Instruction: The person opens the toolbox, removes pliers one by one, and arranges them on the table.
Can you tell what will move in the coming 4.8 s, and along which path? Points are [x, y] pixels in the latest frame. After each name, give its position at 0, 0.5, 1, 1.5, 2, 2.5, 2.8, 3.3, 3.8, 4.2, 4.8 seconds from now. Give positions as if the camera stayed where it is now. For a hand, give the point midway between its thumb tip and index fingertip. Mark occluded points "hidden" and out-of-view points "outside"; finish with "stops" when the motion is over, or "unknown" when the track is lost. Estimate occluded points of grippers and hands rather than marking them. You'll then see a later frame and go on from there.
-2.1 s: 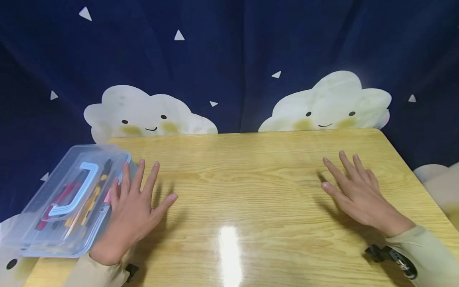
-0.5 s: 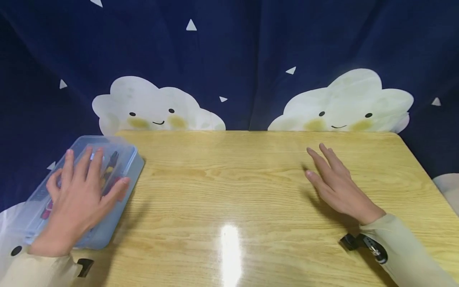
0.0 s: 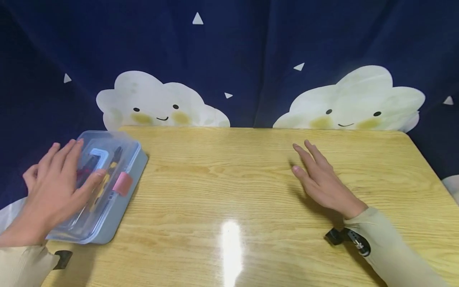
blue plastic toolbox with clear lid: [90, 187] [90, 187] [90, 187] [90, 187] [90, 187] [90, 187] [90, 187] [87, 187] [97, 186] [110, 183] [126, 181]
left hand: [93, 155] [84, 154] [71, 154] [72, 155] [71, 155] [71, 157] [59, 155] [64, 157] [73, 157] [89, 156] [103, 154]

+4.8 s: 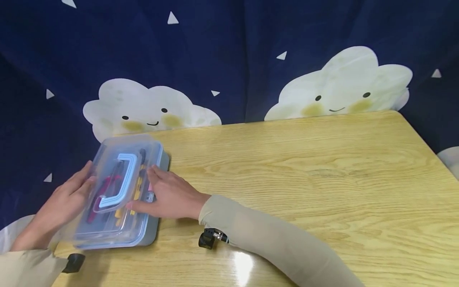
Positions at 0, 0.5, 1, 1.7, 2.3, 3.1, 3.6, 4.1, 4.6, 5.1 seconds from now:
blue plastic toolbox with clear lid: [120, 190] [133, 188] [153, 183] [176, 178] [198, 176] [230, 174] [241, 174] stops
left hand: [94, 166] [111, 162] [135, 161] [158, 156] [180, 158] [211, 156] [221, 154] [215, 158] [224, 187] [220, 181]
right hand: [141, 185] [156, 182] [176, 175] [200, 167] [225, 165] [258, 162] [268, 161] [272, 139] [248, 114] [252, 116]

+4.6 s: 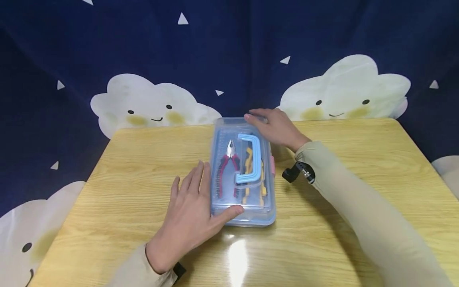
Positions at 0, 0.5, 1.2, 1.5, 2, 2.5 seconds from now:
blue plastic toolbox with clear lid: [242, 171] [243, 171] [241, 166] [245, 164] [249, 160] [249, 160]
left hand: [225, 183] [221, 176] [204, 159] [200, 148] [205, 132] [208, 127]
right hand: [250, 114] [254, 116] [284, 124] [295, 133] [304, 156] [304, 165]

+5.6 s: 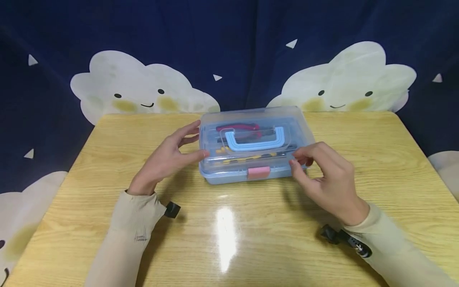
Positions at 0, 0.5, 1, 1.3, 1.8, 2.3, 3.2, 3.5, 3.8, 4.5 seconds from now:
right hand: [298, 158] [274, 180] [266, 184] [263, 183] [263, 182] [263, 175] stops

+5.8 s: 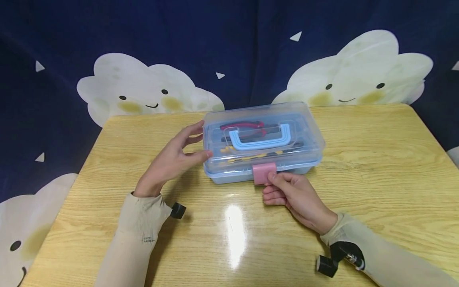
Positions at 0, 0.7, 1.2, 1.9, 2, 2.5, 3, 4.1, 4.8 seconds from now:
right hand: [268, 180] [266, 180] [264, 175] [264, 182] [265, 182] [262, 188] [261, 192] [263, 194] [271, 193]

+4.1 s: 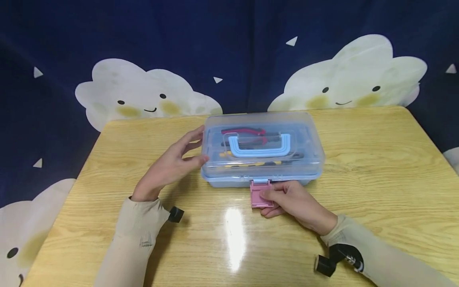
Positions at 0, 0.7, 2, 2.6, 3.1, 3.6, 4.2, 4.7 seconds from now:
right hand: [262, 197] [269, 196] [331, 142] [321, 144] [315, 151] [313, 153] [314, 157] [315, 162]

